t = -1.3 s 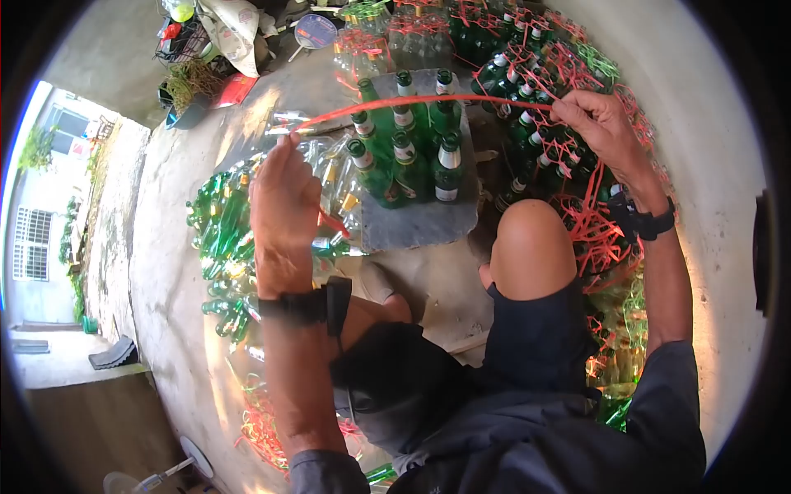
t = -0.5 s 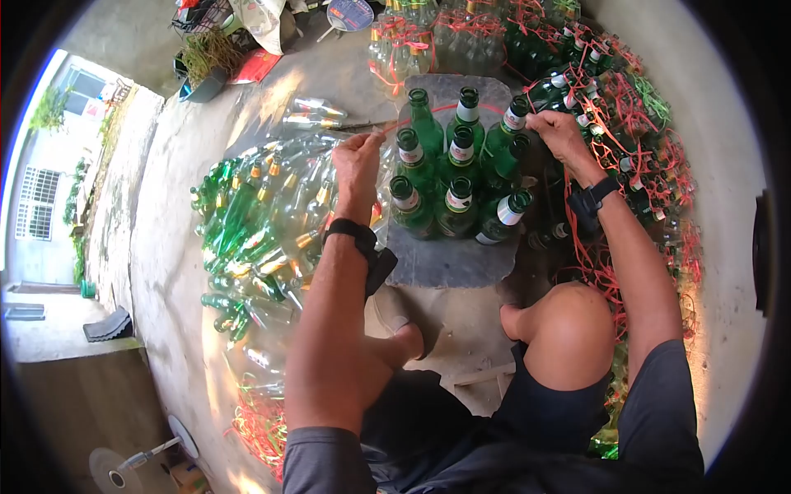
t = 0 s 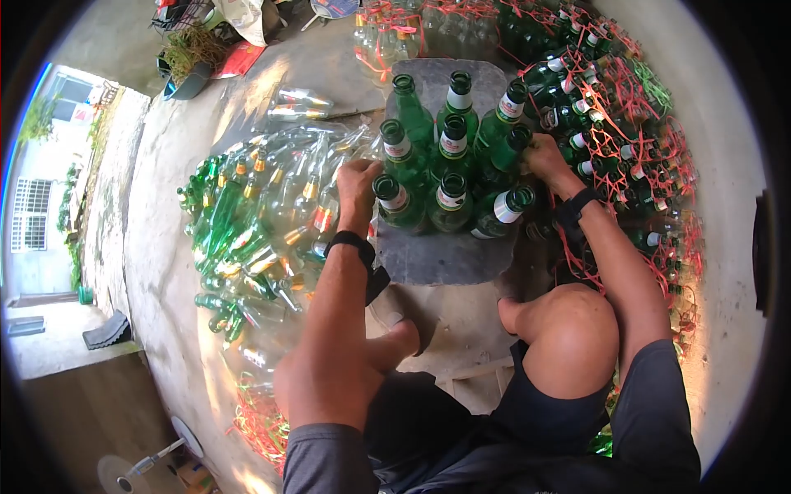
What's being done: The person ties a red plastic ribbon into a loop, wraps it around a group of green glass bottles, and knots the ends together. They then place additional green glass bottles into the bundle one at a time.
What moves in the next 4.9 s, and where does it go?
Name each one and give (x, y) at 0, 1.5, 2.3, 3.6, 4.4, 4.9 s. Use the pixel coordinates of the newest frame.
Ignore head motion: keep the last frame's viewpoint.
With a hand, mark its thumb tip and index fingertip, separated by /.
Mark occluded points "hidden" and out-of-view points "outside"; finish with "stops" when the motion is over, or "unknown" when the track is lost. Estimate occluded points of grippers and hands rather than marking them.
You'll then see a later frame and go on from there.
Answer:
red plastic ribbon: hidden (373, 258) hidden (414, 291) (409, 298) (410, 240)
left hand: (378, 164)/(378, 171) (382, 194)/(385, 200) (391, 225)/(387, 222) (421, 226)/(397, 225) (397, 234)/(403, 237) (430, 252)/(439, 257)
right hand: (512, 142)/(512, 151) (512, 194)/(507, 196) (489, 242)/(497, 222) (491, 237)/(503, 222) (498, 236)/(504, 233) (504, 235)/(506, 233)

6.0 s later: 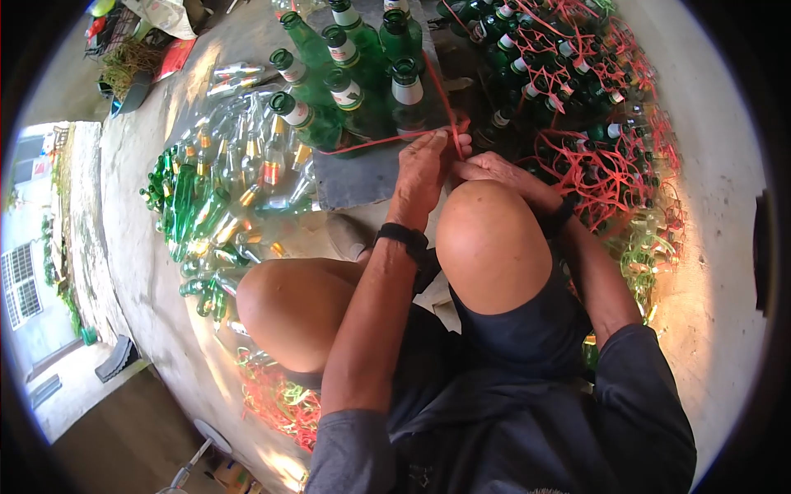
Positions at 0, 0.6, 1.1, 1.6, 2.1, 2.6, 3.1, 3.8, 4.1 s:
left hand: (446, 129)/(458, 131) (443, 134)/(453, 136) (438, 137)/(438, 138) (438, 143)/(431, 136) (437, 135)/(438, 134) (434, 138)/(438, 143) (435, 139)/(436, 151) (425, 136)/(425, 150) (416, 135)/(417, 145)
right hand: (458, 179)/(468, 185) (464, 125)/(452, 135) (469, 130)/(470, 143) (464, 125)/(464, 140) (439, 108)/(442, 126) (441, 125)/(439, 134) (443, 130)/(436, 133) (449, 130)/(455, 132) (447, 117)/(445, 111)

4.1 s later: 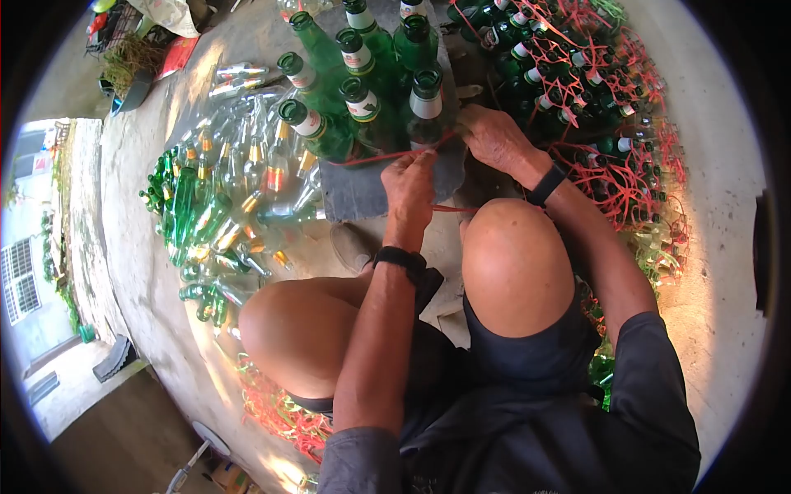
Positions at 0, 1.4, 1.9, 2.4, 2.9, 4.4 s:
left hand: (430, 148)/(430, 158) (430, 149)/(434, 155) (432, 148)/(436, 159) (433, 151)/(436, 158) (431, 152)/(432, 152) (433, 163)/(445, 172)
right hand: (462, 130)/(460, 123) (466, 159)/(474, 165) (459, 154)/(453, 149) (448, 146)/(453, 148) (454, 137)/(457, 139) (442, 158)/(443, 168)

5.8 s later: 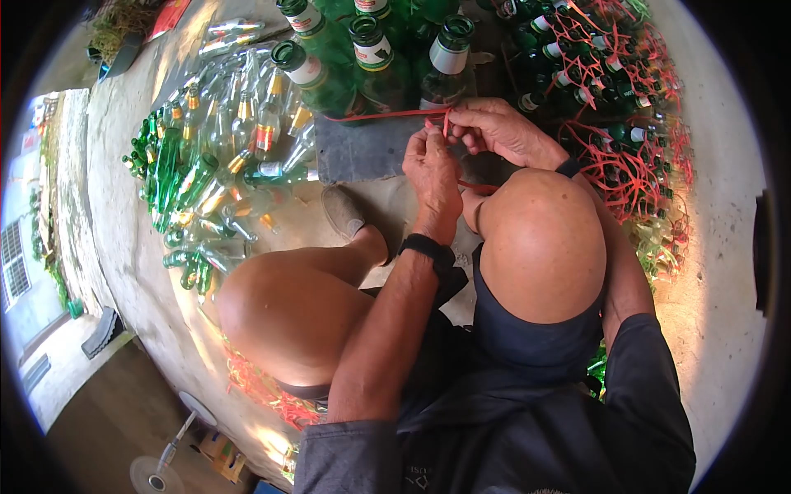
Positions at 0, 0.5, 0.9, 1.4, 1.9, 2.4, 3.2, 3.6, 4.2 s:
left hand: (432, 123)/(443, 132) (437, 123)/(437, 120) (450, 124)/(447, 117) (446, 120)/(445, 117) (446, 116)/(444, 116) (445, 116)/(445, 120) (449, 117)/(448, 121) stops

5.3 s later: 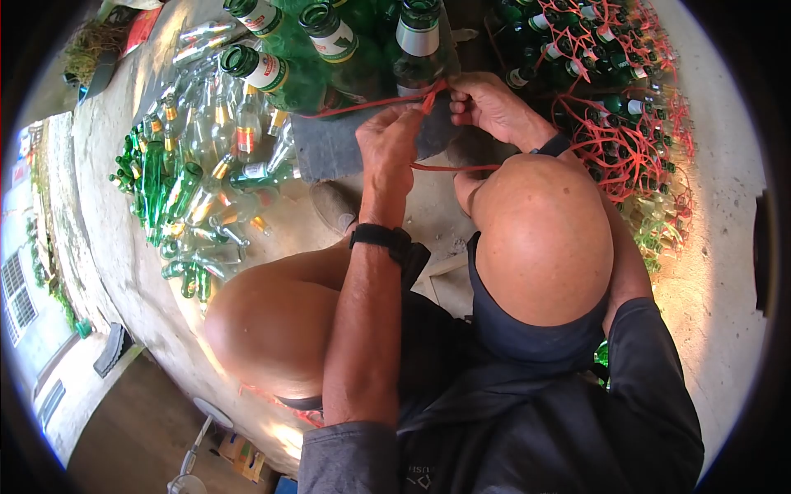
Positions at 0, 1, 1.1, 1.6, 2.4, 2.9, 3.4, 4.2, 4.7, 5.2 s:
green glass bottle with white label: (349, 63) (349, 63) (349, 63) (349, 63) (349, 63) (348, 28) (354, 47) (346, 49) stops
left hand: (416, 109)/(422, 112) (418, 110)/(419, 116) (419, 112)/(422, 118) (417, 117)/(421, 135) (159, 38)/(184, 29) (333, 33)/outside (355, 30)/(323, 16) (350, 56)/(324, 44) (350, 65)/(324, 50) (354, 66)/(327, 50)
right hand: (449, 76)/(451, 90) (448, 87)/(444, 100) (460, 91)/(458, 103) (491, 102)/(492, 114) outside outside outside outside outside outside

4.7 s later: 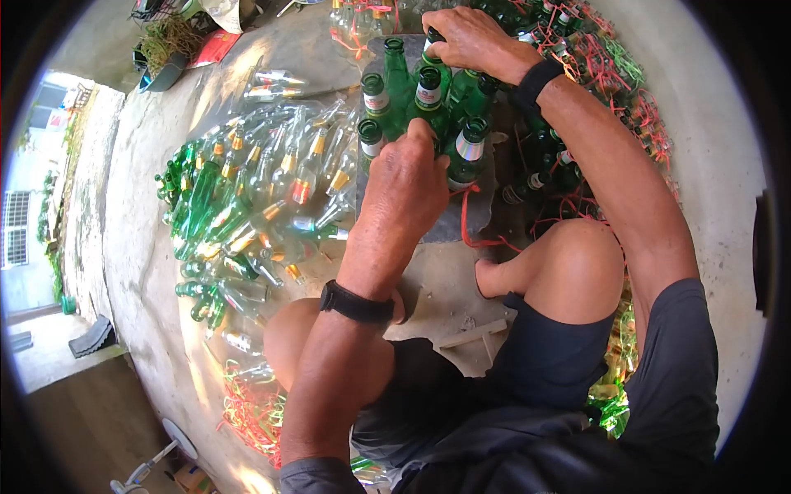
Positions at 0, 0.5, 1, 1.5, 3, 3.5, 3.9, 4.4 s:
green glass bottle with white label: (426, 142) (428, 142) (426, 148) (428, 150) (436, 177) hidden hidden hidden
green glass bottle with white label: (435, 56) (435, 53) (458, 61) stops
green glass bottle with white label: (428, 98) (428, 98) (428, 102) (429, 107) (431, 121) stops
left hand: (442, 160)/(428, 145) (444, 161)/(429, 145) (445, 161)/(430, 145) (443, 165)/(428, 145) (458, 147)/(423, 119) (454, 151)/(429, 97) (450, 155)/(428, 99) (448, 157)/(424, 101)
right hand: (440, 43)/(441, 32) (435, 45)/(430, 27) (427, 90)/(429, 69) (428, 96)/(430, 80) (442, 97)/(448, 85) (544, 127)/(547, 121) (536, 182)/(541, 171) (552, 170)/(562, 165)

